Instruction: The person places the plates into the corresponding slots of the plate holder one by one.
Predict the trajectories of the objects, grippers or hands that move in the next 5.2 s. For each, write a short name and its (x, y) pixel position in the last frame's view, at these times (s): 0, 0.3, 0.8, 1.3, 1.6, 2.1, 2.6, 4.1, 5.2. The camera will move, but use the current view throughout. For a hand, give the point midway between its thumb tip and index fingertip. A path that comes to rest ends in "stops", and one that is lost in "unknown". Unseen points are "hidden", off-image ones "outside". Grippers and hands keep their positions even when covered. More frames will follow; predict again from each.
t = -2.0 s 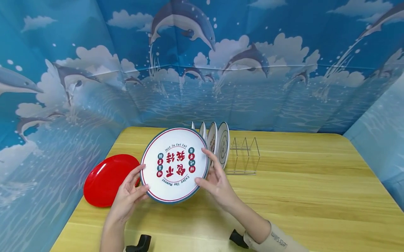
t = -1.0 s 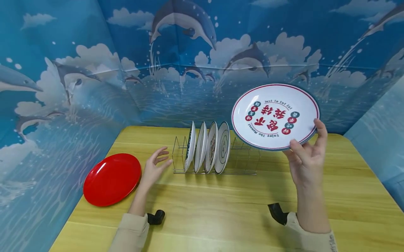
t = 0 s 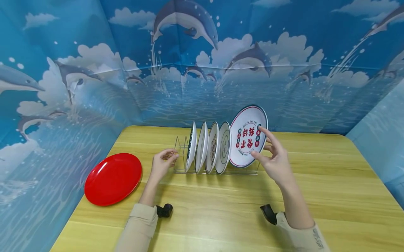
white plate with red Chinese characters: (248, 136) (242, 135) (237, 139) (236, 143) stops
left hand: (185, 154) (184, 154) (184, 154) (184, 154) (184, 154) (184, 154) (177, 156) (90, 187) (109, 188)
right hand: (262, 140) (251, 140) (241, 146) (240, 150) (239, 154) (239, 155) (243, 155) (164, 170) (152, 172)

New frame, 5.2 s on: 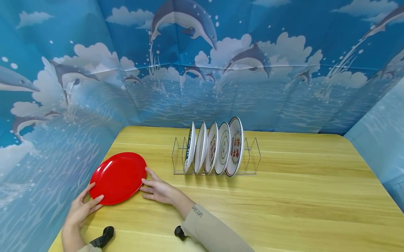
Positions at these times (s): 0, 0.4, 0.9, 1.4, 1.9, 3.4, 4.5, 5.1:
red plate: (118, 178) (122, 172) (132, 157) (150, 145) (187, 126) (264, 134) (248, 146) (250, 146)
left hand: (106, 189) (110, 185) (118, 171) (135, 160) (160, 149) (183, 153) stops
right hand: (150, 173) (152, 170) (154, 161) (173, 147) (212, 133) (280, 139) (252, 152) (258, 154)

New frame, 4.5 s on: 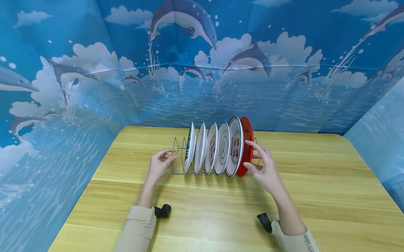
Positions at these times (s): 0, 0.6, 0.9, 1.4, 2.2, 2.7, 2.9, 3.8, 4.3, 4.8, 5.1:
red plate: (247, 146) (250, 147) (258, 125) stops
wire plate rack with plates: (216, 156) (216, 156) (216, 156) (218, 155) (224, 153) (224, 153) (224, 153) (225, 153) (226, 155) (228, 156) (232, 155)
left hand: (182, 154) (182, 154) (182, 154) (185, 157) (199, 166) (188, 153) (191, 153) (196, 156) (202, 166) (215, 176) (227, 180)
right hand: (252, 152) (258, 154) (258, 158) (261, 153) (271, 134) (243, 160) (222, 173) (201, 170) (210, 178) (235, 186) (247, 186)

